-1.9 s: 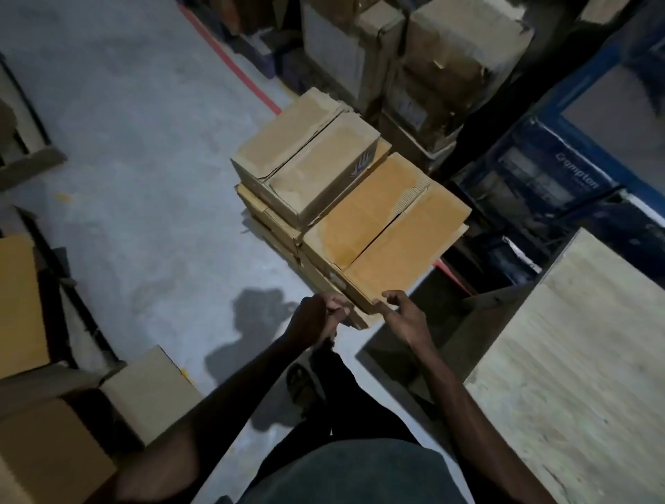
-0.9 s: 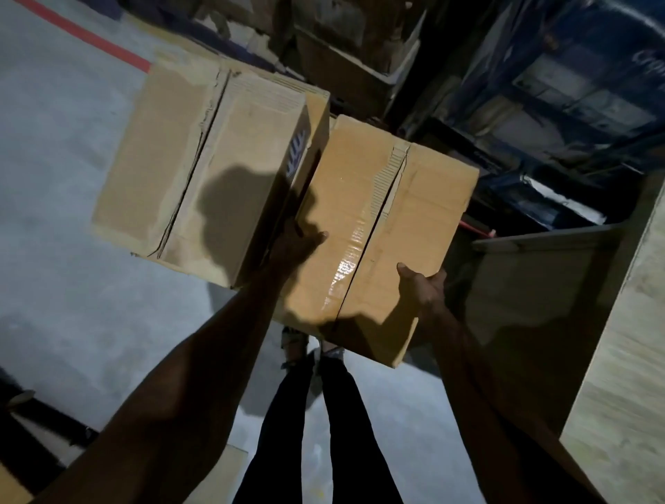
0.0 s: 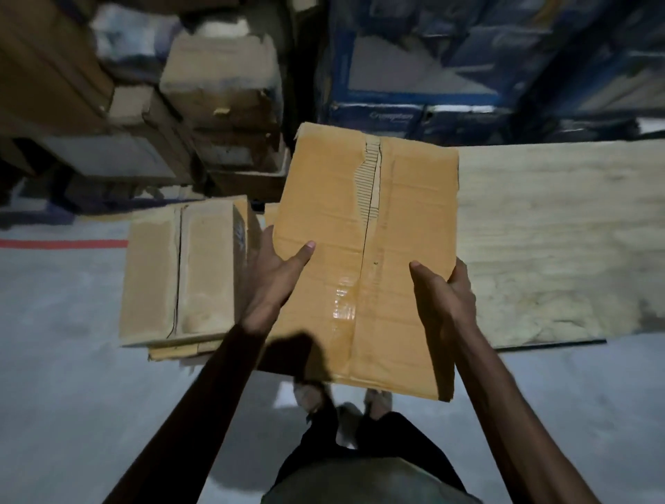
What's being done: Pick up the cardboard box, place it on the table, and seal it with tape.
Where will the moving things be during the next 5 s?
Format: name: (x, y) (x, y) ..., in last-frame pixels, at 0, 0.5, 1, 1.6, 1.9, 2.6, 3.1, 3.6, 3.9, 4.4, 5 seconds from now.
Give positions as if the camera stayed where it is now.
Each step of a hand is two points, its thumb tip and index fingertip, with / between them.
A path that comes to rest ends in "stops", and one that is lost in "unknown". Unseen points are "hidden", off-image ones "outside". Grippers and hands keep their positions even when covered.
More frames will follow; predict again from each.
orange-brown cardboard box with torn seam: (366, 255) (546, 310) (610, 306) (644, 233) (635, 219) outside (664, 222) stops
left hand: (309, 241)/(281, 229) (515, 290)/(475, 261) (593, 295)/(550, 278) (660, 224)/(606, 214) (658, 219)/(597, 220) outside outside outside outside outside outside
right hand: (418, 262)/(444, 255) (635, 338)/(647, 331) outside outside outside outside outside outside outside outside outside

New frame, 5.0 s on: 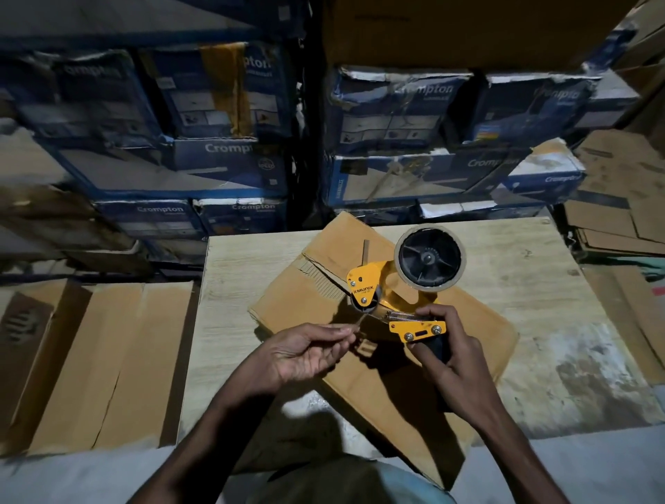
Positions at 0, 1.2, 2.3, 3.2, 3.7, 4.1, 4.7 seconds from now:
yellow and black tape dispenser: (408, 296) (384, 285) (370, 286) (368, 286) (361, 278) (377, 294) (415, 325)
left hand: (350, 341)/(358, 335) (292, 243)/(291, 244) (297, 253)/(297, 253) (287, 235)/(293, 229) (310, 272)/(315, 245) (309, 284)/(316, 246) (329, 304)/(325, 255)
right hand: (413, 344)/(419, 314) (399, 311)/(395, 291) (383, 314)/(380, 287) (383, 313)/(380, 288) (382, 309)/(378, 289) (403, 330)/(399, 309) (447, 376)/(441, 342)

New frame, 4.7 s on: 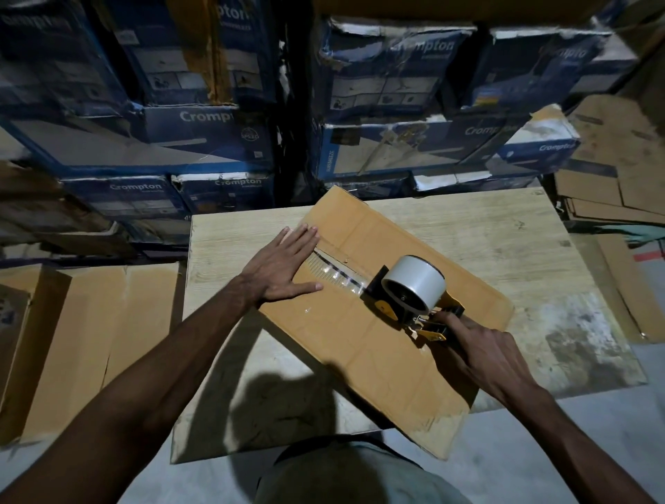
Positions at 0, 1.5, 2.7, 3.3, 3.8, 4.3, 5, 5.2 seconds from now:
yellow and black tape dispenser: (412, 301) (465, 346) (519, 377) (511, 384) (555, 403) (516, 401) (498, 401) (529, 412)
left hand: (323, 283)/(317, 233) (379, 336)/(383, 283) (435, 375)/(437, 318) (491, 421)/(483, 358) (474, 412)/(482, 351) (476, 414)/(485, 352) (474, 424)/(483, 352) (469, 418)/(484, 352)
right hand: (445, 352)/(439, 319) (515, 401)/(499, 364) (570, 425)/(557, 402) (563, 435)/(549, 405) (617, 473)/(601, 437) (564, 463)/(551, 428) (521, 444)/(513, 421) (533, 453)/(535, 432)

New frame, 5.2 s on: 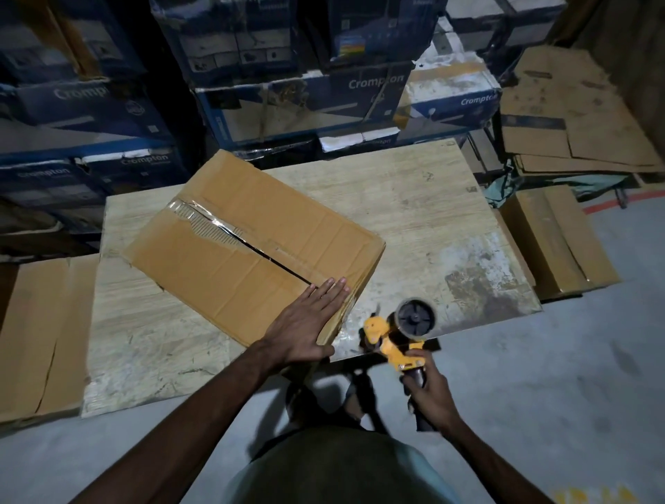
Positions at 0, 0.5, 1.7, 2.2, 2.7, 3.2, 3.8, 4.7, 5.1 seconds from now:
orange-brown cardboard box with torn seam: (256, 251) (269, 252) (278, 241) (263, 239) (260, 229) stops
yellow and black tape dispenser: (403, 341) (418, 291) (402, 298) (413, 293) (391, 273) (293, 318) (268, 333) (260, 333) (236, 343)
left hand: (333, 347)/(346, 286) (311, 353)/(341, 302) (237, 343)/(257, 303) (221, 328)/(226, 283) (269, 304)/(282, 308) (245, 300)/(264, 309) (240, 351)/(252, 351) (236, 372)/(241, 365) (222, 351)/(229, 346)
right hand: (405, 377)/(406, 357) (399, 296)/(400, 303) (316, 307)/(339, 291) (380, 302)/(403, 301) (381, 302)/(398, 292) (327, 363)/(329, 339) (317, 378)/(306, 348) (305, 381)/(296, 348) (283, 373)/(281, 351)

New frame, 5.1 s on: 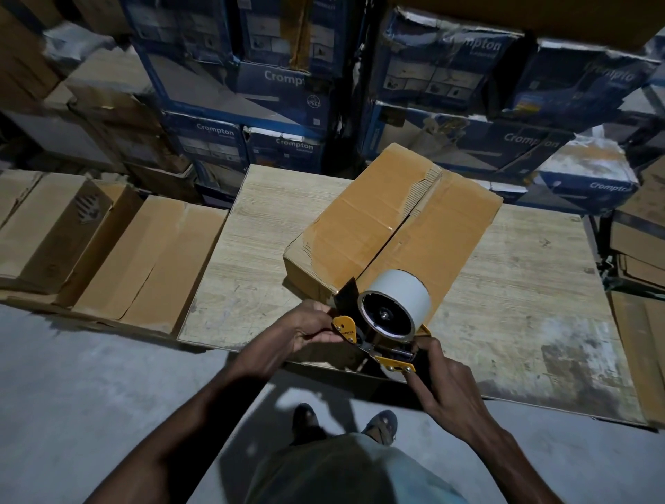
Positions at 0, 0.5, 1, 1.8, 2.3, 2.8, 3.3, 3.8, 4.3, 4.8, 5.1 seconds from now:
yellow and black tape dispenser: (384, 324) (375, 295) (356, 279) (348, 285) (349, 284) (344, 283) (344, 279) (401, 324) (402, 325) (436, 348) (438, 358)
left hand: (336, 329)/(340, 327) (299, 269)/(302, 269) (280, 242)/(281, 245) (284, 256)/(284, 258) (278, 269)/(280, 243) (303, 276)/(307, 247) (302, 275)/(307, 251) (301, 278)/(307, 251) (357, 324)/(370, 304) (349, 319)/(377, 302) (365, 326)/(381, 308)
right hand: (407, 370)/(411, 348) (401, 337)/(405, 314) (382, 320)/(386, 297) (374, 327)/(377, 301) (375, 326)/(376, 300) (371, 325)/(367, 292) (372, 321)/(367, 290) (433, 377)/(425, 340) (432, 372)/(426, 338) (472, 401)/(464, 362) (474, 409)/(466, 369)

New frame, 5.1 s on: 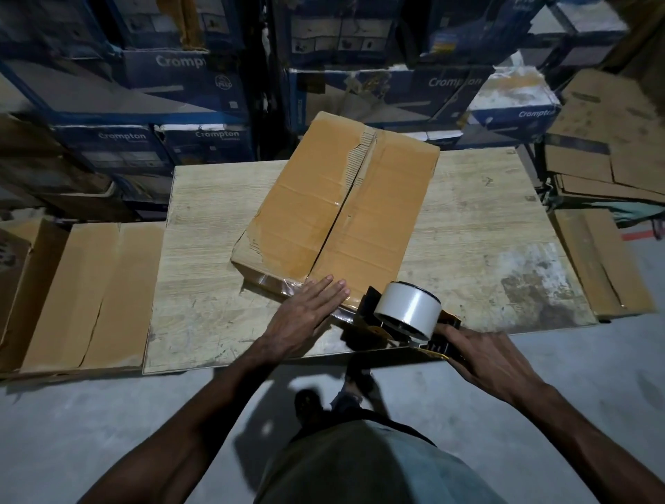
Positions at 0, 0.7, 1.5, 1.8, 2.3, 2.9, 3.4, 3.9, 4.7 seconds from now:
orange-brown cardboard box with torn seam: (339, 213) (339, 213) (339, 213) (339, 213) (339, 213) (365, 212) stops
yellow and black tape dispenser: (405, 322) (394, 312) (406, 329) (398, 325) (444, 340) (481, 303) (490, 300) stops
left hand: (330, 310)/(343, 287) (353, 314)/(363, 290) (358, 308)/(367, 290) (357, 303)/(366, 291) (365, 313)/(382, 292) (372, 296)/(388, 267) (268, 292)/(302, 260) (290, 293)/(297, 265) (335, 296)/(342, 288)
right hand: (448, 360)/(433, 325) (430, 350)/(418, 319) (434, 362)/(426, 338) (416, 358)/(413, 339) (439, 377)/(440, 364) (460, 303)/(461, 311) (455, 317)/(449, 276) (415, 311)/(419, 279) (385, 296)/(385, 287)

